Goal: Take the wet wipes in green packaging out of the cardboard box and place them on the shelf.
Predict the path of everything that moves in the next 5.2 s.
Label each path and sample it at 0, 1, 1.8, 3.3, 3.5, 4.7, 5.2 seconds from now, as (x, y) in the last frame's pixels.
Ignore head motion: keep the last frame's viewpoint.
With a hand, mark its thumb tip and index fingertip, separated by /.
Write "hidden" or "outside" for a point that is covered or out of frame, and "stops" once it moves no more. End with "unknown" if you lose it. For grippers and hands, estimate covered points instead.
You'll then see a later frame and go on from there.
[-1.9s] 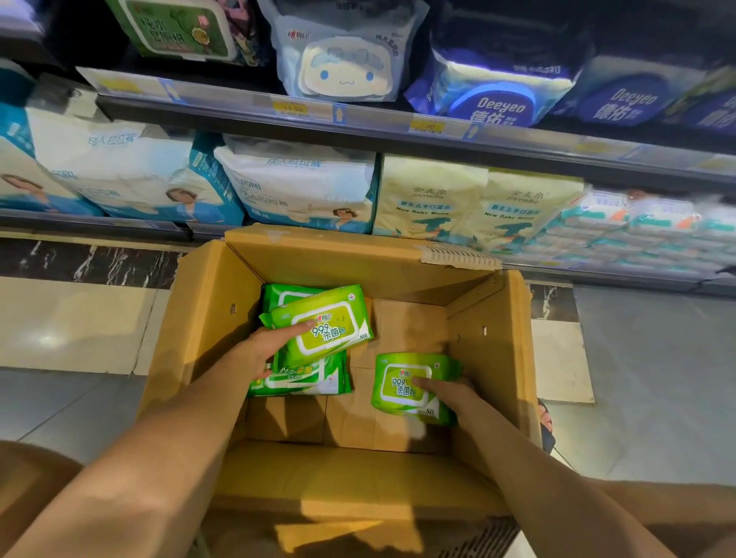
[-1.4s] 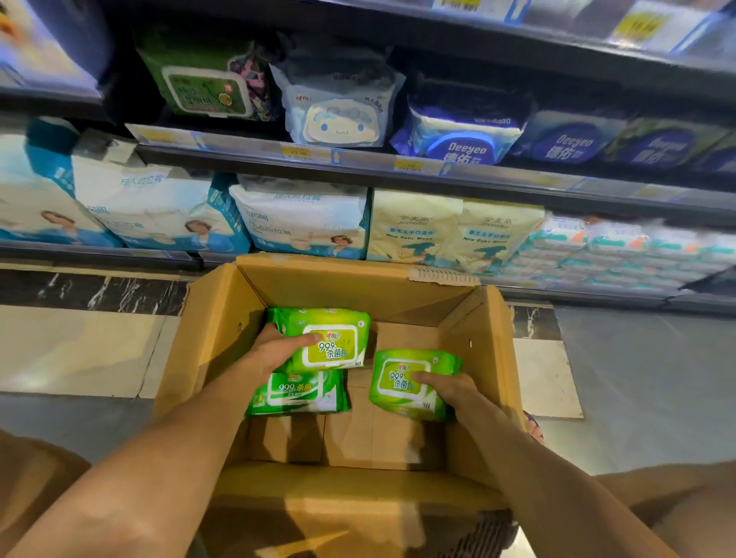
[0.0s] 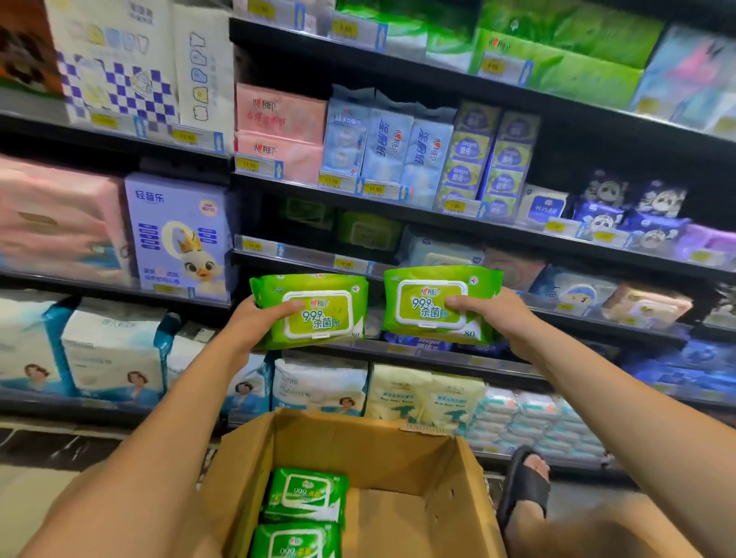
light green wet wipes pack: (440, 305) (390, 244) (363, 239) (374, 235) stops
light green wet wipes pack: (312, 309) (299, 295) (292, 298) (288, 298) (286, 298) (294, 294) (291, 295)
left hand: (303, 303)/(295, 294) (293, 287)/(282, 281) (284, 291)/(275, 284) (280, 292)/(268, 285) (278, 291)/(268, 285) (287, 288)/(278, 280) (283, 288)/(275, 282)
right hand: (446, 303)/(452, 295) (414, 262)/(418, 223) (376, 260)/(393, 227) (344, 259)/(360, 248) (348, 255)/(364, 254) (341, 257)/(359, 251) (338, 252)/(354, 247)

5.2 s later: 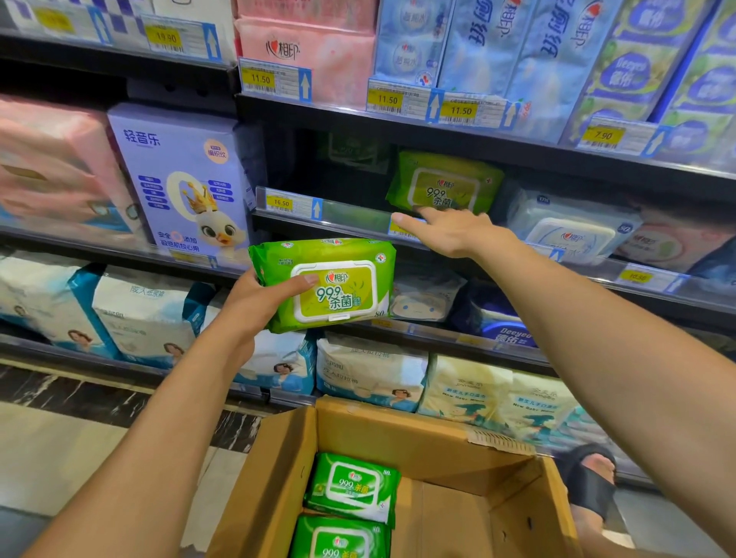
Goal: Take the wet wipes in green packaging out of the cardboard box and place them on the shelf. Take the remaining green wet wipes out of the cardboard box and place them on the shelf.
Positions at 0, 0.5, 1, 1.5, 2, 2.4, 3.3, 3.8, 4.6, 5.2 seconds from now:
light green wet wipes pack: (327, 283) (332, 282) (347, 276) (428, 241) (458, 189) (457, 197) (461, 203) stops
left hand: (314, 276)/(304, 263) (320, 277)/(309, 263) (333, 273)/(319, 250) (411, 246)/(379, 208) (417, 220)/(389, 167) (408, 226)/(394, 157) (415, 228)/(410, 200) (420, 244)/(423, 213) (421, 253)/(425, 207) (392, 363)/(403, 310)
right hand: (396, 216)/(419, 204) (398, 222)/(422, 204) (425, 228)/(428, 217) (466, 262)/(464, 249) (486, 226)/(515, 195) (486, 237)/(515, 193) (461, 250)/(476, 219) (443, 261)/(461, 225) (448, 266)/(467, 222) (437, 359)/(448, 307)

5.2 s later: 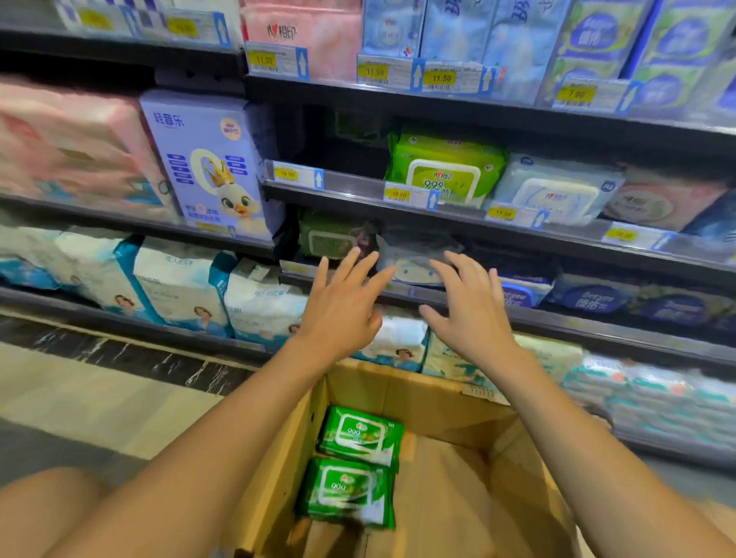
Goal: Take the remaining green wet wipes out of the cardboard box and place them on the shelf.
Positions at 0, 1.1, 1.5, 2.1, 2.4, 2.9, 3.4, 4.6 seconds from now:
dark green wet wipes pack: (348, 491) (348, 491) (352, 482) (379, 503) (378, 497) (366, 479) (417, 486) (440, 511)
dark green wet wipes pack: (361, 436) (361, 436) (361, 436) (361, 436) (361, 436) (361, 436) (362, 436) (372, 467)
left hand: (382, 307)/(391, 261) (336, 448)/(323, 454) (318, 453)/(334, 472) (331, 463)/(342, 481) (332, 458)/(344, 480) (325, 453)/(341, 481) (341, 441)/(326, 428) (367, 462)/(353, 477)
right hand: (421, 304)/(433, 259) (384, 502)/(397, 474) (373, 483)/(379, 498) (397, 500)/(398, 508) (398, 487)/(397, 502) (371, 483)/(375, 470) (421, 492)/(429, 489) (444, 512)/(456, 522)

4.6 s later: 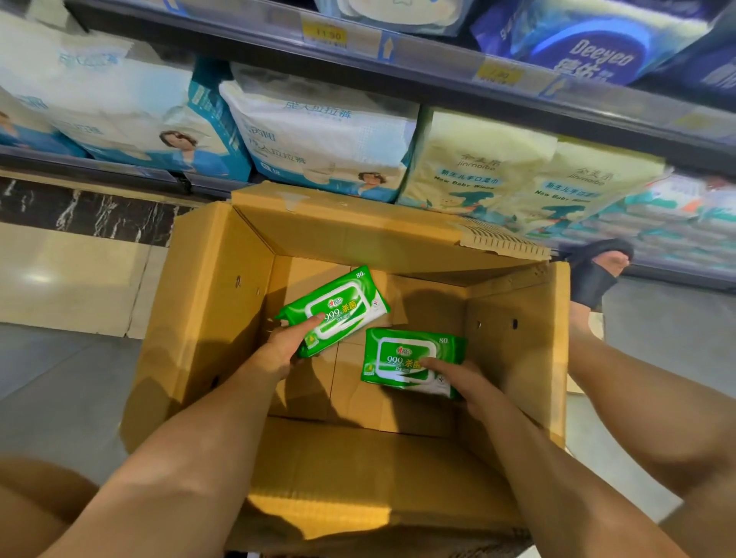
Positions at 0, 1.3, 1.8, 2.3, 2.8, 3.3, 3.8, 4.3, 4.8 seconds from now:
dark green wet wipes pack: (412, 361) (445, 366) outside hidden hidden hidden hidden hidden hidden
dark green wet wipes pack: (335, 311) (293, 301) outside outside outside outside outside outside outside
left hand: (325, 318)/(311, 328) (282, 333)/(257, 293) unknown
right hand: (416, 367)/(427, 366) (440, 360)/(466, 355) outside unknown

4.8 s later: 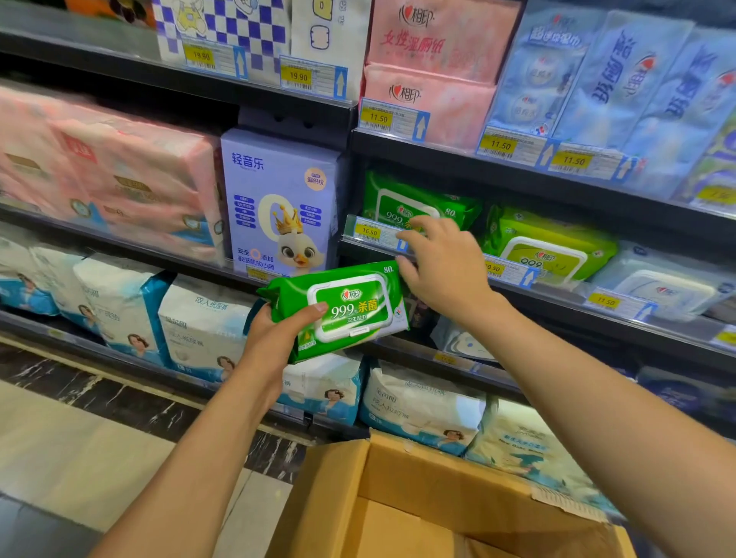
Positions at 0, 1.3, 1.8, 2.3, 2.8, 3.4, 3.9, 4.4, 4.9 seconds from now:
dark green wet wipes pack: (340, 309) (340, 316) (344, 313) (366, 302) (419, 216) (420, 202) (417, 213) (416, 214) (416, 207)
left hand: (324, 307)/(309, 296) (324, 317)/(311, 302) (329, 314)/(315, 297) (354, 306)/(333, 281) (393, 227)/(356, 194) (373, 221)/(358, 188) (380, 218)/(352, 178) (377, 251)/(373, 204) (386, 244)/(404, 209)
right hand: (403, 257)/(405, 233) (369, 230)/(393, 208) (376, 232)/(400, 212) (433, 241)/(424, 254) (472, 231)/(475, 219) (450, 234)/(484, 198) (454, 230)/(481, 202) (444, 263)/(460, 224) (405, 262)/(422, 231)

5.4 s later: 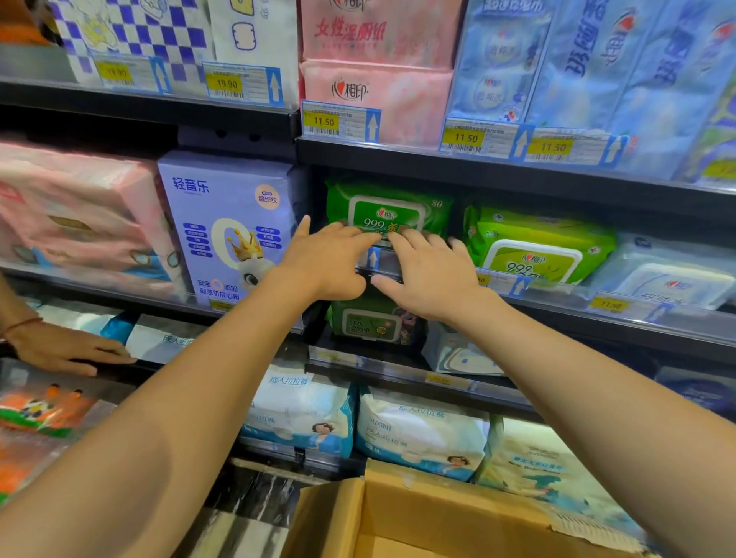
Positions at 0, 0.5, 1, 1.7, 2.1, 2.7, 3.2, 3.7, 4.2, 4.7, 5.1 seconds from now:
left hand: (362, 275)/(379, 227) (374, 293)/(376, 229) (381, 293)/(382, 224) (506, 344)/(528, 267) (493, 332)/(513, 254) (520, 341)/(549, 266) (636, 354)/(674, 290) (635, 348)/(668, 284) outside (722, 376)/outside outside
right hand: (370, 273)/(391, 229) (368, 290)/(389, 229) (381, 281)/(396, 228) (515, 323)/(533, 263) (514, 321)/(527, 259) (562, 326)/(574, 264) (671, 350)/(681, 286) (671, 344)/(680, 284) outside outside outside

